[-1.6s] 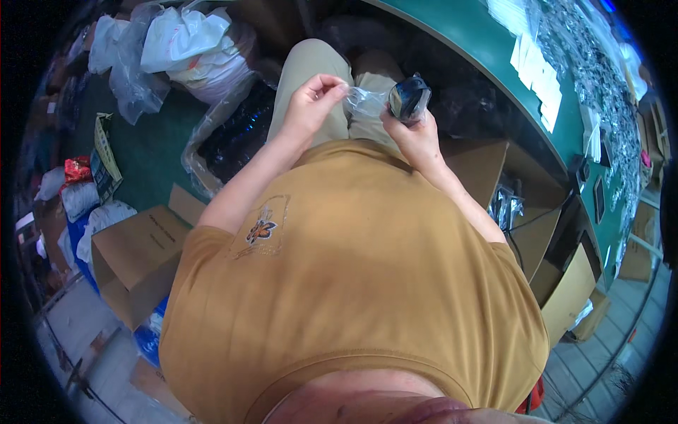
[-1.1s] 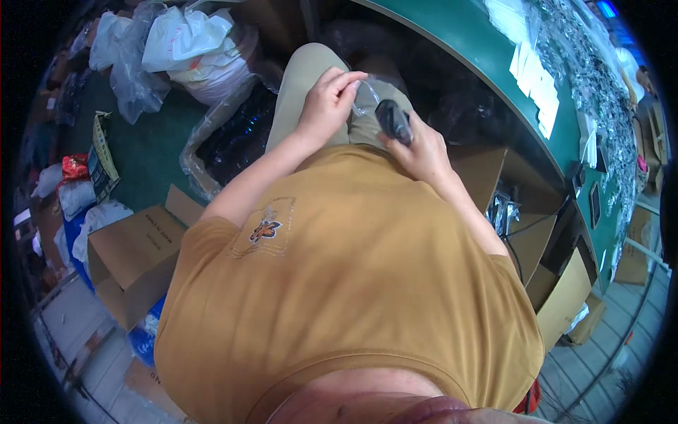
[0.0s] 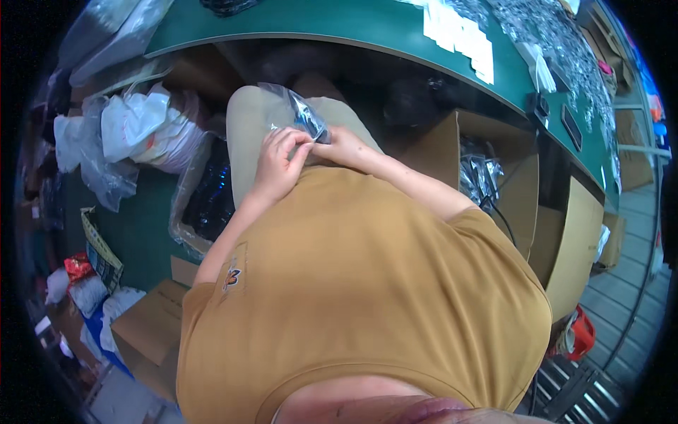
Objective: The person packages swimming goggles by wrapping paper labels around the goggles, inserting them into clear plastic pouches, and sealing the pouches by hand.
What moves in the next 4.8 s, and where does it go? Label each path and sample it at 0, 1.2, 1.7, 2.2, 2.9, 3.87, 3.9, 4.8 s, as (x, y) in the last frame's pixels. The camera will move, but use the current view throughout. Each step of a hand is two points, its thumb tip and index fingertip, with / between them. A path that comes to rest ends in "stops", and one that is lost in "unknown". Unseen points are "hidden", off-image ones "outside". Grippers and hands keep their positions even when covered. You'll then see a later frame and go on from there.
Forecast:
black swimming goggles with mirrored lenses: (310, 120) (293, 128) (300, 119) (298, 120) (301, 108) (293, 119) (294, 119) (297, 107)
left hand: (305, 145)/(303, 143) (276, 109)/(292, 113) (300, 129)/(309, 136) (301, 130)/(311, 139) (308, 130)/(300, 122) (309, 129)/(304, 128) (311, 131)/(306, 130) (313, 138)/(309, 136)
right hand: (308, 148)/(314, 150) (300, 154)/(297, 146) (302, 149)/(305, 130) (307, 150)/(307, 126) (312, 148)/(320, 124) (306, 143)/(305, 109) (309, 142)/(306, 109) (311, 128)/(309, 111)

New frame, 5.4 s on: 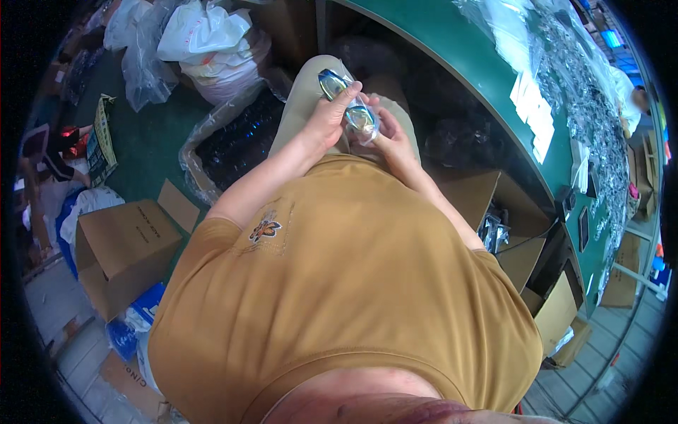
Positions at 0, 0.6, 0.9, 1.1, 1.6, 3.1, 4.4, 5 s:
black swimming goggles with mirrored lenses: (347, 103) (354, 91) (352, 99) (352, 108) (370, 130) (343, 153) (351, 144) (345, 145)
clear plastic pouch: (350, 105) (354, 92) (352, 99) (352, 108) (371, 130) (339, 153) (351, 145) (345, 145)
left hand: (354, 85)/(361, 96) (368, 108)/(385, 112) (369, 119)/(385, 121) (373, 111)/(389, 120) (376, 144)/(361, 131) (321, 154)/(318, 150) (359, 150)/(356, 142) (346, 133)/(343, 131)
right hand: (367, 127)/(370, 109) (373, 109)/(363, 113) (362, 110)/(375, 102) (367, 110)/(375, 100) (380, 129)/(383, 124) (349, 128)/(336, 142) (352, 119)/(338, 126) (349, 118)/(337, 131)

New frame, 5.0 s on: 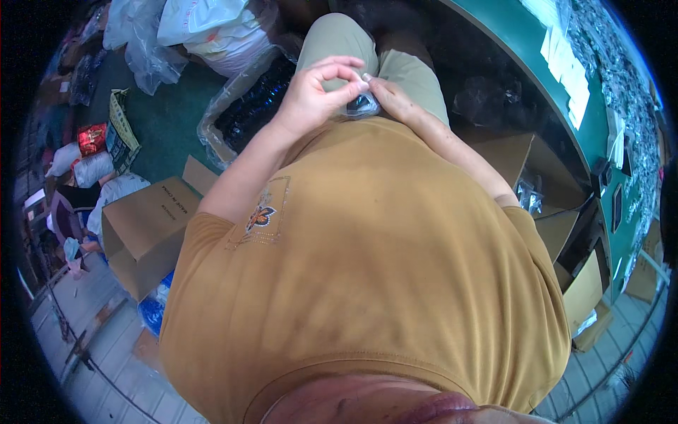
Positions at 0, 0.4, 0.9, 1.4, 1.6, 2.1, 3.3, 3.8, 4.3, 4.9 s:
black swimming goggles with mirrored lenses: (361, 104) (366, 106) (360, 104) (376, 96) (377, 91) (371, 92) (372, 89) (370, 90) (362, 89) (363, 94)
clear plastic pouch: (361, 104) (366, 106) (360, 104) (376, 95) (378, 89) (371, 90) (374, 84) (372, 85) (362, 86) (364, 88)
left hand: (359, 91)/(356, 89) (366, 97)/(365, 92) (348, 93)/(346, 85) (368, 103)/(367, 98) (371, 88)/(373, 83) (376, 80)/(373, 77) (374, 79)/(371, 76) (371, 79)/(368, 75) (341, 92)/(332, 85) (349, 75)/(336, 77)
right hand: (365, 75)/(354, 89) (367, 76)/(356, 88) (364, 75)/(353, 93) (373, 68)/(358, 85) (391, 67)/(374, 76) (398, 80)/(390, 65) (394, 79)/(393, 67) (387, 73)/(387, 64) (384, 79)/(383, 73) (389, 73)/(382, 71)

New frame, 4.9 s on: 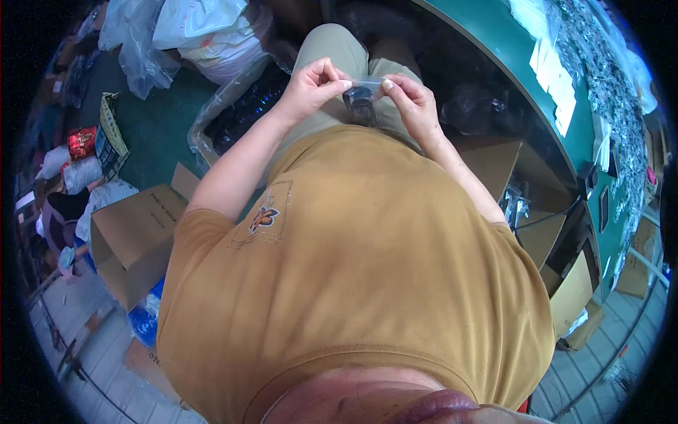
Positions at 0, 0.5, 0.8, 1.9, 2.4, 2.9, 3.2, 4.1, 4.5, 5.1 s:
black swimming goggles with mirrored lenses: (360, 105) (367, 103) (367, 102) (369, 102) (366, 100) (371, 99) (370, 101) (373, 103) stops
clear plastic pouch: (361, 99) (369, 96) (368, 96) (369, 96) (366, 94) (371, 93) (371, 94) (374, 96) stops
left hand: (347, 86)/(335, 87) (356, 77)/(347, 75) (356, 77)/(347, 75) (360, 77)/(352, 73) (353, 80)/(342, 77) (367, 85)/(368, 56) (368, 85)/(364, 53) (374, 90)/(373, 56) (377, 91)/(376, 57) (382, 97)/(380, 59)
right hand: (386, 85)/(379, 82) (402, 84)/(396, 82) (396, 82)/(393, 82) (387, 78)/(384, 77) (383, 79)/(379, 77) (390, 79)/(385, 77) (401, 81)/(396, 80) (395, 87)/(393, 84) stops

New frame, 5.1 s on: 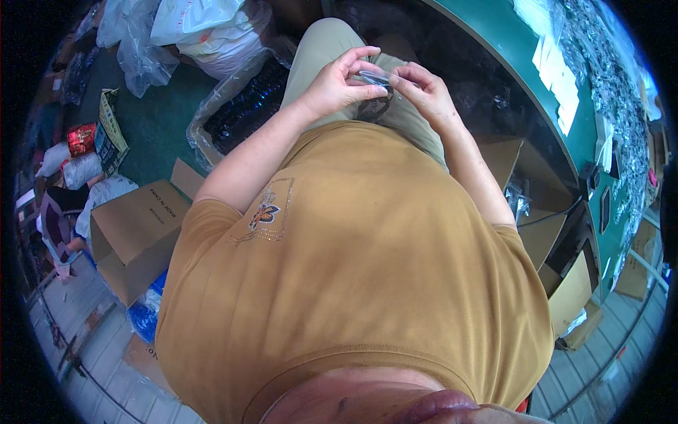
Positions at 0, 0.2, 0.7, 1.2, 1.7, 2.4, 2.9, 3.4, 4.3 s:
left hand: (380, 91)/(378, 53) (381, 93)/(380, 52) (382, 93)/(379, 51) (386, 96)/(383, 51) (387, 97)/(386, 51) (386, 100)/(383, 46) (381, 91)/(380, 57) (353, 78)/(357, 73) (357, 80)/(356, 78)
right hand: (392, 82)/(391, 79) (388, 82)/(389, 78) (389, 83)/(388, 77) (382, 82)/(383, 75) (382, 80)/(379, 72) (379, 82)/(377, 77) (389, 83)/(387, 75) (383, 81)/(381, 74) (380, 81)/(378, 76)

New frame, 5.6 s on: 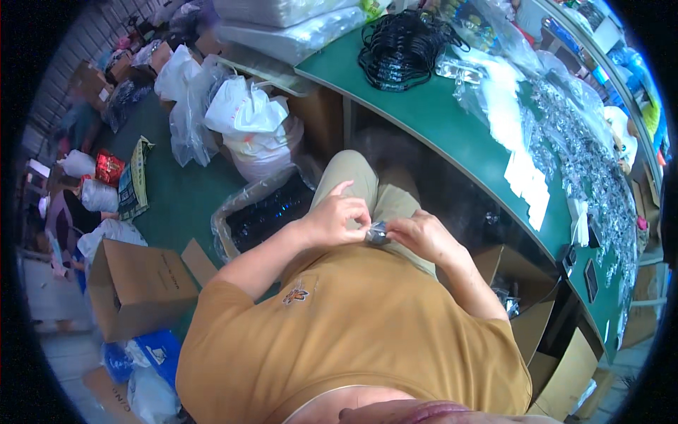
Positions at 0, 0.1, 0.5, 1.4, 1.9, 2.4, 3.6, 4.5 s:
black swimming goggles with mirrored lenses: (376, 233) (380, 235) (398, 244) hidden hidden hidden hidden hidden
clear plastic pouch: (376, 231) (380, 234) (398, 244) hidden hidden hidden hidden hidden
black swimming goggles with mirrored lenses: hidden hidden hidden (443, 28) (448, 13) (440, 128) (377, 157) (380, 163)
left hand: (365, 231)/(360, 227) (364, 233)/(360, 230) (379, 240)/(374, 235) (444, 21)/(442, 19) (435, 12)/(439, 7) (432, 107)/(449, 96) (381, 154)/(391, 152) (384, 159)/(394, 159)
right hand: (391, 236)/(392, 231) (395, 239)/(397, 234) (419, 255)/(432, 253) (504, 259)/(505, 269) (495, 235)/(495, 242) (443, 181)/(441, 161) (454, 111)/(462, 113) (464, 107)/(472, 113)

